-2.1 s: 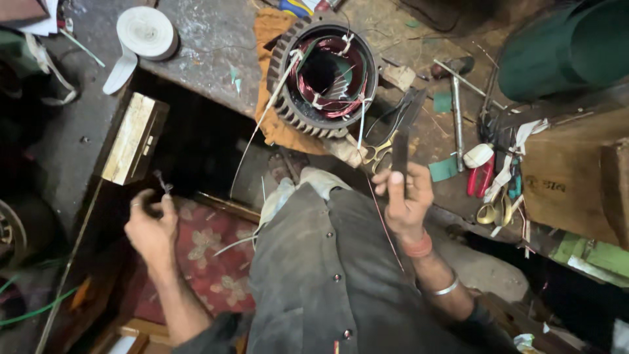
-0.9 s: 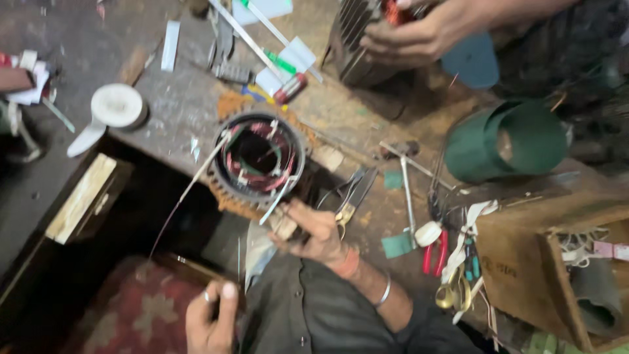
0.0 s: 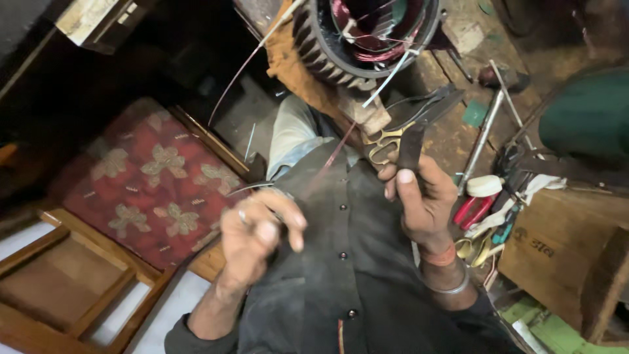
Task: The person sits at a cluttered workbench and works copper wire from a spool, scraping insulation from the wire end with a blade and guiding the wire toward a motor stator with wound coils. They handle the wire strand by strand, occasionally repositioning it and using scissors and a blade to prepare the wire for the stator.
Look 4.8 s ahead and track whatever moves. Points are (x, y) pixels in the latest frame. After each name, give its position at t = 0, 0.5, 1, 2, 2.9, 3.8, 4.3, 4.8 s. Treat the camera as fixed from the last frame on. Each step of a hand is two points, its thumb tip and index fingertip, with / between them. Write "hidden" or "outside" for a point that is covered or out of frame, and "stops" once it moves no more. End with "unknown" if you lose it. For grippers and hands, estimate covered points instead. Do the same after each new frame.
dark flat scraping blade: (410, 152) (427, 145) (431, 147) (401, 142) (409, 148) (343, 160) (334, 163) (324, 166)
copper lead wire with pale blue sleeve: (346, 136) (346, 136) (346, 136) (346, 136) (372, 164) (327, 140) (332, 129) (337, 127)
left hand: (267, 225)/(275, 240) (217, 147)/(187, 118) (210, 161)/(165, 120) (343, 226)/(347, 233) (326, 259)/(323, 259) (274, 218)/(273, 222) (272, 217)/(270, 222) (273, 242)/(281, 222)
right hand: (407, 176)/(397, 163) (414, 159)/(412, 147) (418, 164)/(423, 149) (404, 165)/(401, 156) (408, 182)/(416, 161) (364, 181)/(353, 182) (358, 199)/(346, 195) (352, 197)/(337, 182)

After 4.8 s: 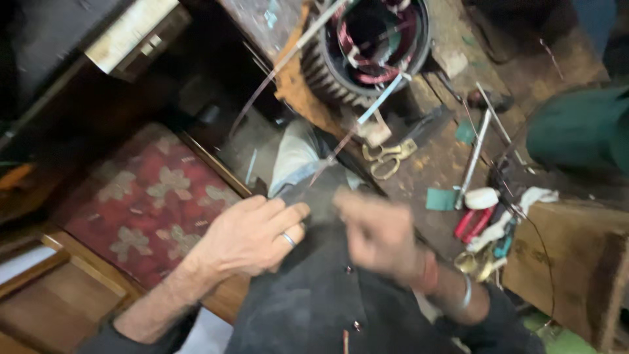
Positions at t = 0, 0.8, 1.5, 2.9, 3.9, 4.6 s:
dark flat scraping blade: (332, 177) (310, 207) (315, 214) hidden (377, 157) hidden
copper lead wire with pale blue sleeve: (344, 141) (342, 141) (341, 147) (337, 141) (329, 129) (343, 154)
left hand: (284, 253)/(292, 231) (267, 215)/(273, 219) (283, 248)/(283, 235) (283, 225)/(278, 230) (254, 149)/(269, 131) (293, 222)/(309, 226)
right hand: (359, 206)/(345, 192) (344, 211)/(337, 197) (347, 222)/(335, 204) (375, 182)/(358, 185) (389, 189)/(387, 171) (357, 213)/(341, 206)

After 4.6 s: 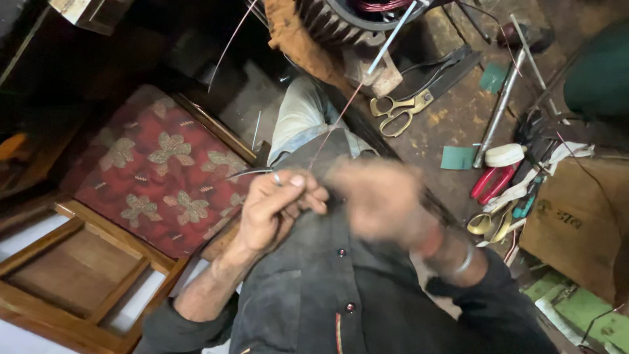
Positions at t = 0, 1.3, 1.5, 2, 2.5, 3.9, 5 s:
copper lead wire with pale blue sleeve: (348, 105) (336, 104) (337, 107) (337, 113) (340, 111) (335, 114) (339, 106)
left hand: (294, 184)/(311, 188) (270, 175)/(280, 190) (276, 184)/(293, 192) (290, 185)/(285, 181) (283, 189)/(296, 199) (291, 193)/(283, 192) (272, 202)/(279, 222)
right hand: (363, 172)/(344, 165) (356, 168)/(341, 164) (342, 164)/(327, 154) (340, 184)/(326, 173) (361, 187)/(349, 178) (369, 179)/(353, 174) (359, 192)/(347, 182)

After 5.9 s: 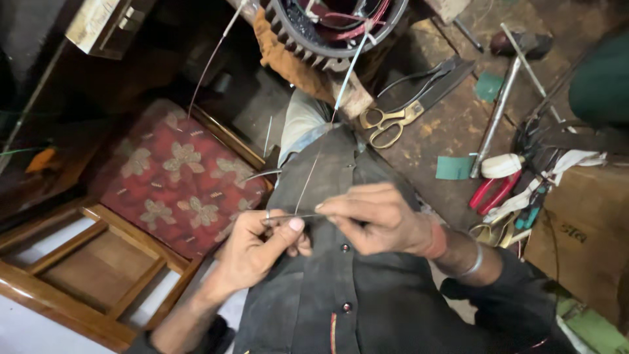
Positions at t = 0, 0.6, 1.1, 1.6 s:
dark flat scraping blade: (303, 216) (354, 121) (348, 133) hidden
left hand: (300, 224)/(305, 241) (286, 225)/(294, 249) (279, 228)/(283, 251) (280, 234)/(281, 258)
right hand: (336, 210)/(325, 201) (371, 141)/(363, 128) (374, 152)/(360, 148) (364, 184)/(348, 181)

